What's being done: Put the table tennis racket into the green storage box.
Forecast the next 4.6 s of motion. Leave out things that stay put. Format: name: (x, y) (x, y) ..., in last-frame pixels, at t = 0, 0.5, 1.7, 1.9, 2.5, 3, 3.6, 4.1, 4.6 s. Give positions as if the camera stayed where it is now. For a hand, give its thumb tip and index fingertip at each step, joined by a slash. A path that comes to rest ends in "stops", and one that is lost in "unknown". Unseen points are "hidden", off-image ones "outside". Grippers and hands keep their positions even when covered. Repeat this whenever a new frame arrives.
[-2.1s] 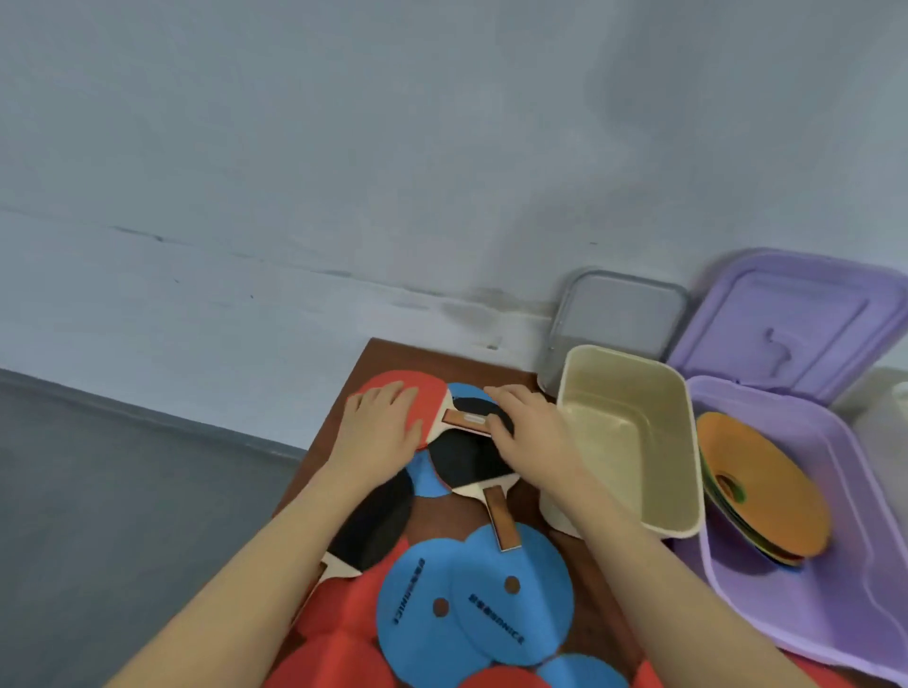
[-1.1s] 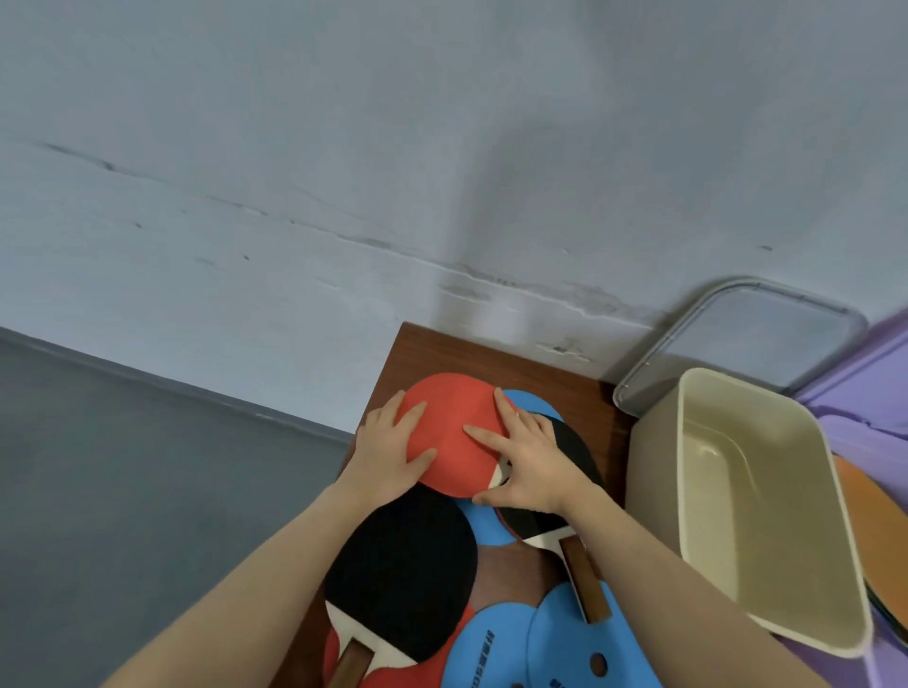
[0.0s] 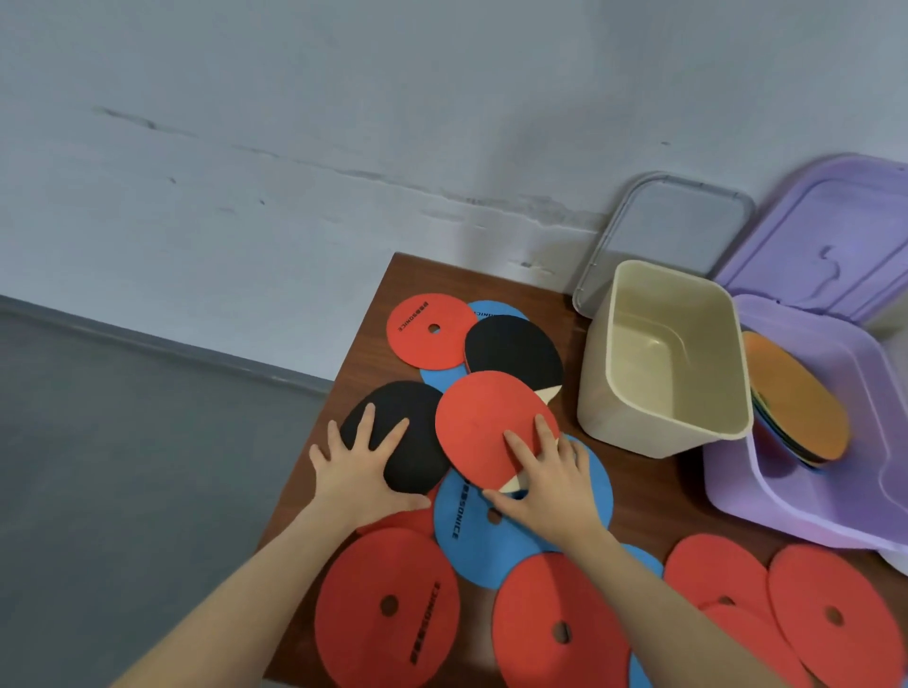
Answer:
red table tennis racket: (495, 428) (489, 428) outside outside outside outside outside stops
black table tennis racket: (399, 434) (398, 437) (706, 495) (805, 454) outside outside outside outside outside
left hand: (431, 498)/(403, 415) (422, 505)/(401, 420) outside/(785, 559) outside outside outside outside outside outside
right hand: (484, 490)/(510, 440) (483, 487)/(506, 420) outside outside outside outside outside outside outside

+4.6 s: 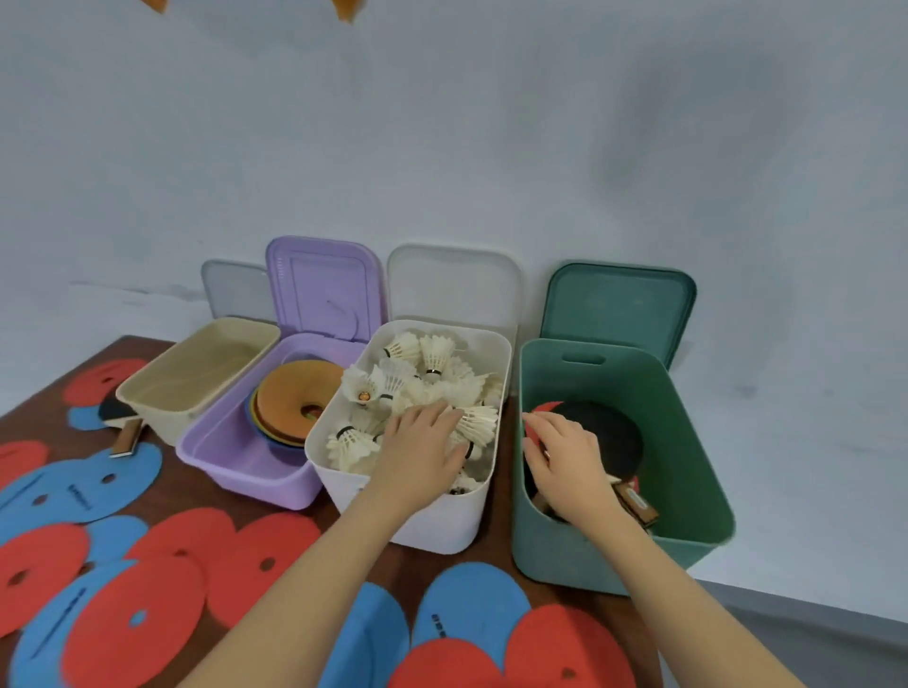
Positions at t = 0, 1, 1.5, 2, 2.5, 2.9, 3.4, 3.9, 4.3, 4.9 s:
black table tennis racket: (116, 410) (116, 410) (116, 410) (116, 410) (131, 392) (124, 391) (52, 353) (82, 402) (213, 408) (432, 356)
left hand: (467, 438)/(463, 407) (107, 469)/(135, 455) (61, 395)/(65, 371) (50, 394)/(68, 374) (100, 408)/(120, 384) (81, 402)/(101, 379) outside/(7, 347) outside/(34, 401) (108, 447)/(159, 398) (351, 374)/(374, 340)
right hand: (525, 438)/(520, 415) (204, 456)/(213, 438) (121, 402)/(130, 390) (69, 401)/(83, 387) (88, 428)/(142, 391) (80, 423)/(124, 399) (0, 399)/(46, 366) (1, 468)/(70, 425) (132, 475)/(193, 432) (381, 410)/(417, 371)

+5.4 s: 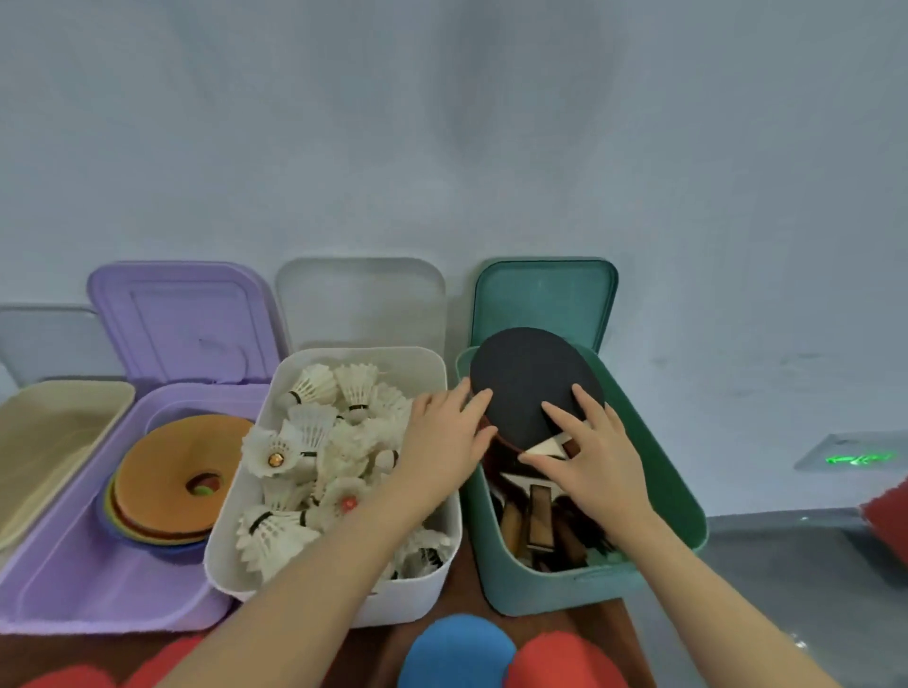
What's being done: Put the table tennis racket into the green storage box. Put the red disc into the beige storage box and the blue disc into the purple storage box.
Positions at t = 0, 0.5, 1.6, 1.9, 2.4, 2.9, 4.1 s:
black table tennis racket: (533, 389) (543, 434) stops
left hand: (492, 428)/(488, 390) (517, 443)/(509, 406) outside outside outside outside/(526, 661) outside
right hand: (520, 456)/(543, 402) (554, 459)/(553, 417) outside outside outside outside outside

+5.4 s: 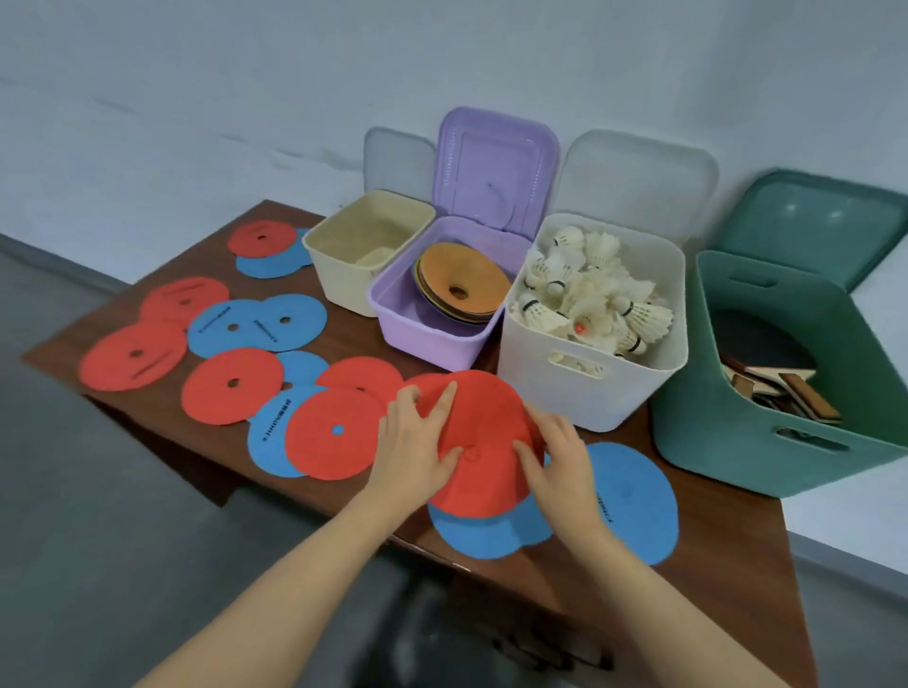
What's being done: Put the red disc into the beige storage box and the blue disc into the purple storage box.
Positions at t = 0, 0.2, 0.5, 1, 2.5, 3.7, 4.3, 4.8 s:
stack of red discs: (475, 444) (403, 395) (362, 306) (360, 210) (359, 257) stops
stack of blue discs: (485, 528) (485, 528) (485, 528) (485, 528) (485, 528) (492, 491) (509, 489) (514, 486)
left hand: (461, 449)/(449, 380) (389, 399)/(378, 333) (349, 309)/(334, 245) (351, 208)/(340, 155) (372, 297)/(388, 289) (449, 514)/(474, 452) (485, 507)/(491, 444) (490, 501)/(496, 428)
right hand: (517, 441)/(521, 397) (441, 392)/(448, 351) (397, 298)/(403, 260) (390, 206)/(395, 173) (430, 324)/(436, 316) (518, 488)/(538, 461) (526, 486)/(556, 457) (544, 481)/(555, 448)

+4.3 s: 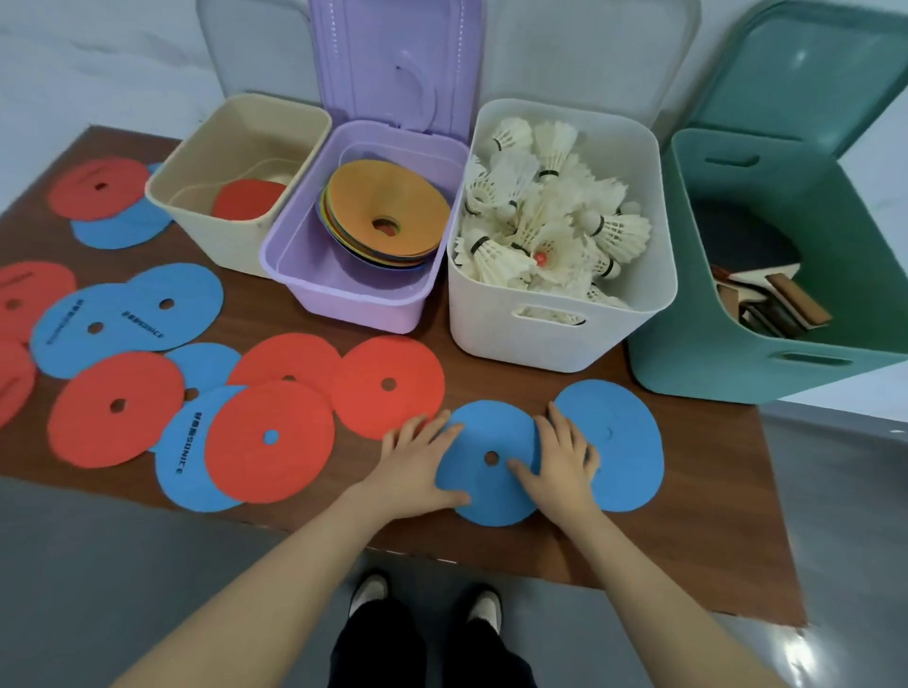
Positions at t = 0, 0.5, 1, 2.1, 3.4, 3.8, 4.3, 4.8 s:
stack of blue discs: (491, 461) (493, 460) (590, 444) (530, 475) (320, 324) (188, 160) (250, 179) (248, 200)
left hand: (468, 493)/(463, 416) (472, 483)/(466, 401) (562, 451)/(544, 389) (519, 504)/(508, 406) (285, 341)/(227, 266) (145, 161)/(94, 82) (215, 157)/(213, 94) (212, 161)/(217, 119)
right hand: (509, 455)/(535, 413) (528, 449)/(535, 410) (622, 444)/(653, 422) (552, 460)/(569, 418) (348, 307)/(330, 257) (198, 124)/(180, 73) (265, 150)/(271, 123) (271, 175)/(279, 152)

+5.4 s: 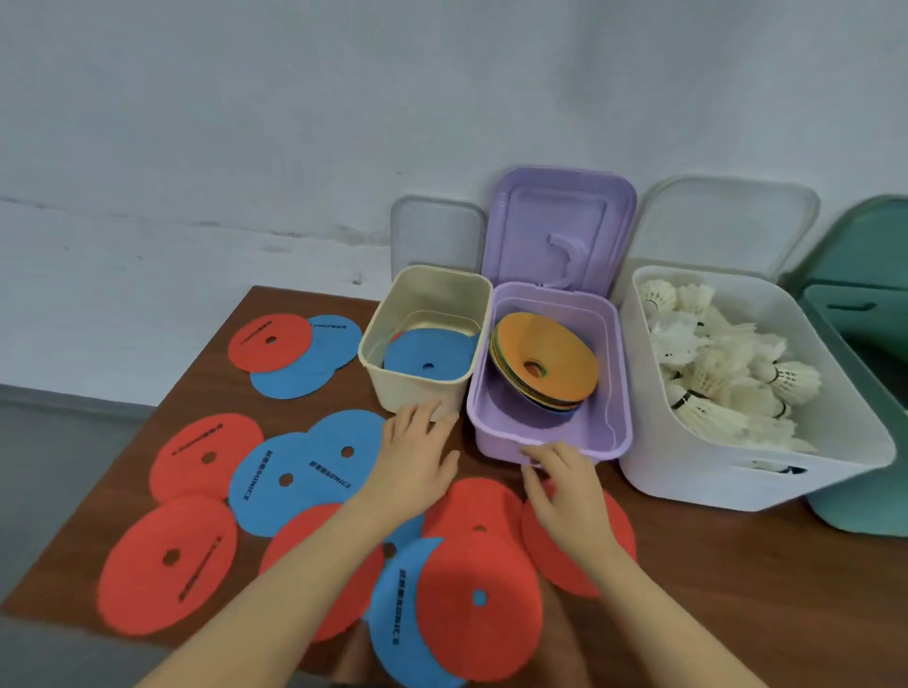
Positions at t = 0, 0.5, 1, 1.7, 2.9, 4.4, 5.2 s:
stack of red and blue discs: (478, 601) (478, 601) (463, 616) (475, 627) (568, 553) (490, 566) (437, 426)
left hand: (457, 453)/(453, 420) (456, 603)/(444, 530) (423, 615)/(388, 546) (440, 624)/(429, 552) (521, 542)/(496, 487) (476, 558)/(469, 479) (419, 420)/(396, 344)
right hand: (526, 465)/(518, 454) (499, 587)/(510, 532) (491, 598)/(495, 544) (489, 612)/(522, 574) (603, 545)/(630, 526) (528, 573)/(541, 529) (484, 421)/(487, 371)

